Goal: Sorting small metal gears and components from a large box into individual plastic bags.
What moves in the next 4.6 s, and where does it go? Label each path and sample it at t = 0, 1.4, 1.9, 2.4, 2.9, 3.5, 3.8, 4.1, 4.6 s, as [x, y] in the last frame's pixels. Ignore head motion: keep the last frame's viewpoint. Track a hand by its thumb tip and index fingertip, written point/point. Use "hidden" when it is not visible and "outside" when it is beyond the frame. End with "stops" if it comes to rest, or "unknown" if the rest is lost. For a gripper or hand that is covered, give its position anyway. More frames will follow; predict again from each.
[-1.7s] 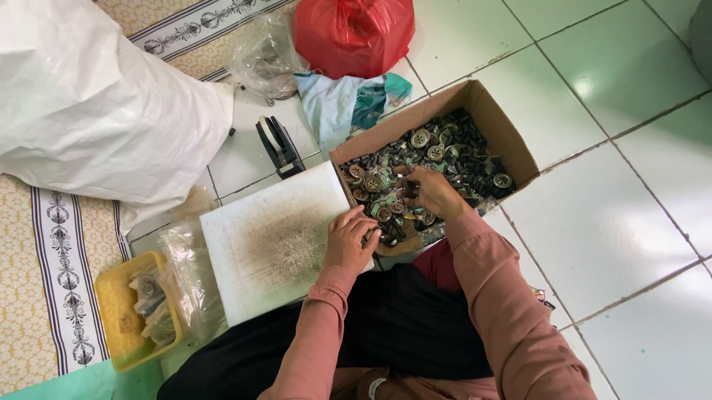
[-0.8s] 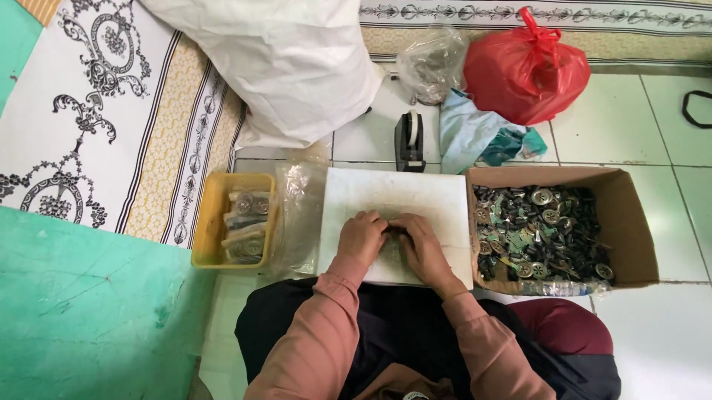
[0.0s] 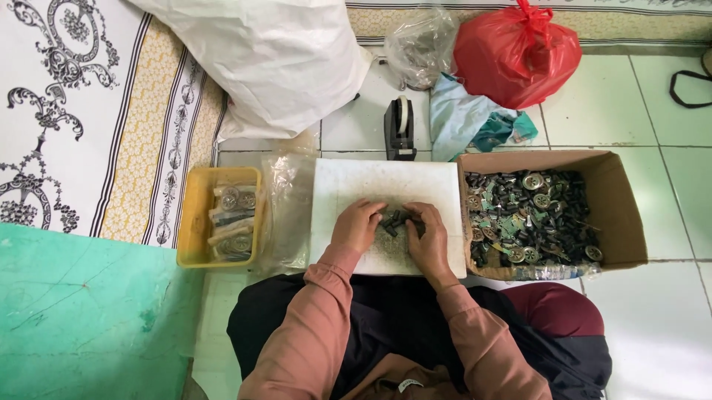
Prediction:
handful of small metal components: hidden hidden hidden hidden hidden [523, 202] [515, 199] [505, 200] [516, 200]
left hand: [379, 212]/[381, 204] [386, 234]/[385, 208] [395, 230]/[384, 197] [504, 248]/[509, 222] [492, 243]/[495, 227] [523, 208]/[524, 190] [509, 202]/[505, 197] [516, 198]/[513, 185] [512, 189]/[515, 193]
right hand: [408, 221]/[405, 206] [402, 229]/[402, 208] [411, 232]/[408, 204] [538, 216]/[544, 201] [505, 216]/[495, 199] [540, 204]/[533, 199] [533, 202]/[525, 197] [545, 201]/[538, 196] [534, 199]/[526, 190]

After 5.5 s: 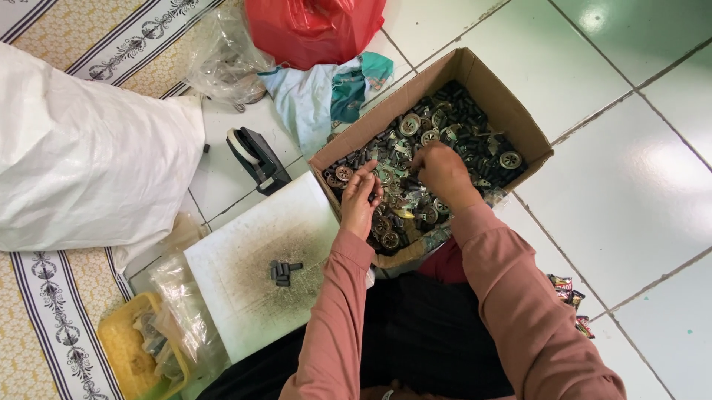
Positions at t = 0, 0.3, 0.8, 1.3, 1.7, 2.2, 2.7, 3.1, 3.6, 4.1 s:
handful of small metal components: [373, 189] [374, 192] [374, 191] [382, 179] [383, 178] [378, 177] [380, 181] [382, 179] [375, 188] [383, 184]
left hand: [371, 176]/[375, 163] [373, 175]/[376, 163] [372, 175]/[375, 163] [380, 177]/[384, 169] [380, 176]/[384, 169] [374, 173]/[382, 167] [387, 179]/[385, 170] [393, 182]/[385, 165] [391, 194]/[384, 164] [382, 180]/[386, 172]
right hand: [424, 170]/[416, 167] [414, 165]/[410, 154] [406, 188]/[402, 175] [388, 183]/[385, 168] [390, 179]/[383, 170] [394, 173]/[385, 166] [388, 169]/[384, 161] [394, 170]/[391, 165] [404, 162]/[399, 158] [392, 166]/[387, 163]

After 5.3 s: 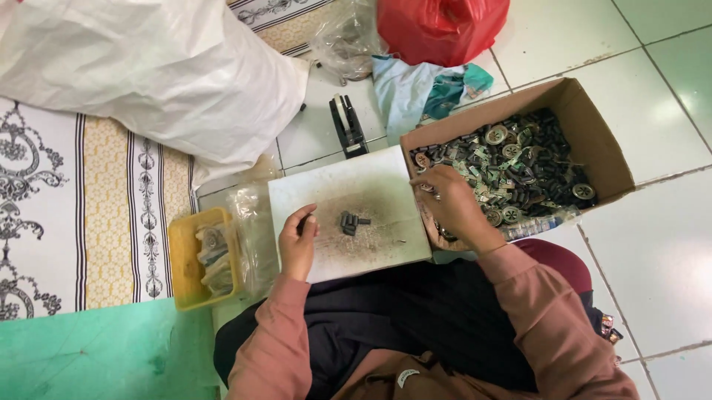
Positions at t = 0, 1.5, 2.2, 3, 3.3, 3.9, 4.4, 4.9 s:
left hand: [311, 219]/[312, 208] [418, 227]/[423, 205] [449, 204]/[450, 204] [445, 202]/[449, 203] stops
right hand: [418, 194]/[413, 183] [478, 179]/[476, 158] [484, 179]/[491, 144] [484, 219]/[476, 210] [499, 154]/[493, 154] [471, 179]/[466, 165] [467, 186]/[469, 177] [485, 167]/[480, 164]

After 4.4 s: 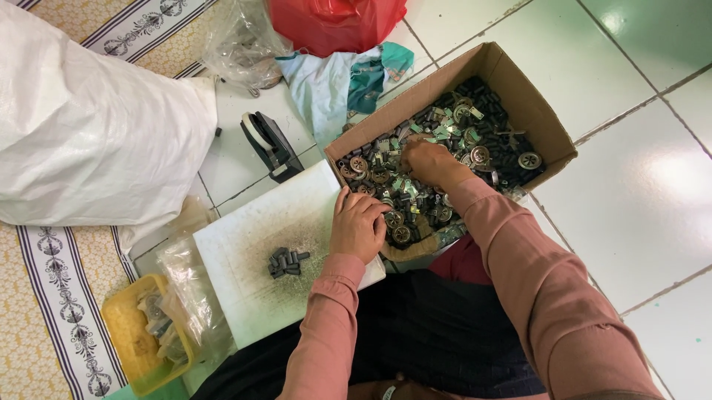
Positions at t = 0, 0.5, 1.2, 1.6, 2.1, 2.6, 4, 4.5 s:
right hand: [411, 177]/[411, 167] [422, 155]/[416, 152] [436, 126]/[432, 119] [417, 122]/[418, 126] [410, 151]/[415, 144] [405, 152]/[402, 138] [414, 155]/[410, 146] [410, 161]/[412, 156]

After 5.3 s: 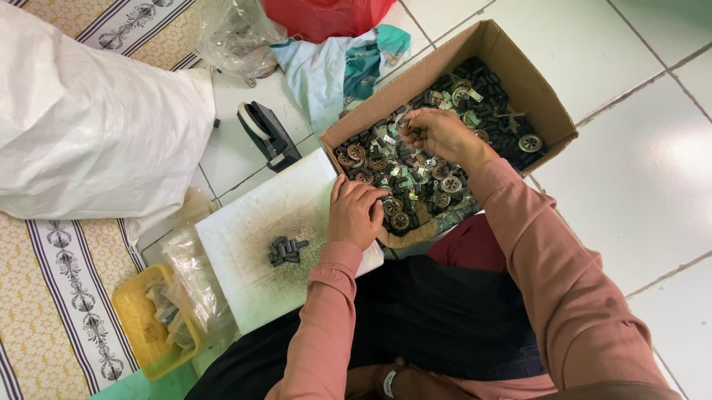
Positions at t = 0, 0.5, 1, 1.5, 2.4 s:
left hand: [380, 199]/[385, 195] [317, 234]/[315, 213] [247, 269]/[242, 253] [249, 271]/[251, 255] [256, 265]/[258, 264]
right hand: [411, 123]/[405, 122] [387, 182]/[376, 178] [250, 271]/[246, 276] [254, 256]/[244, 263] [271, 255]/[269, 249]

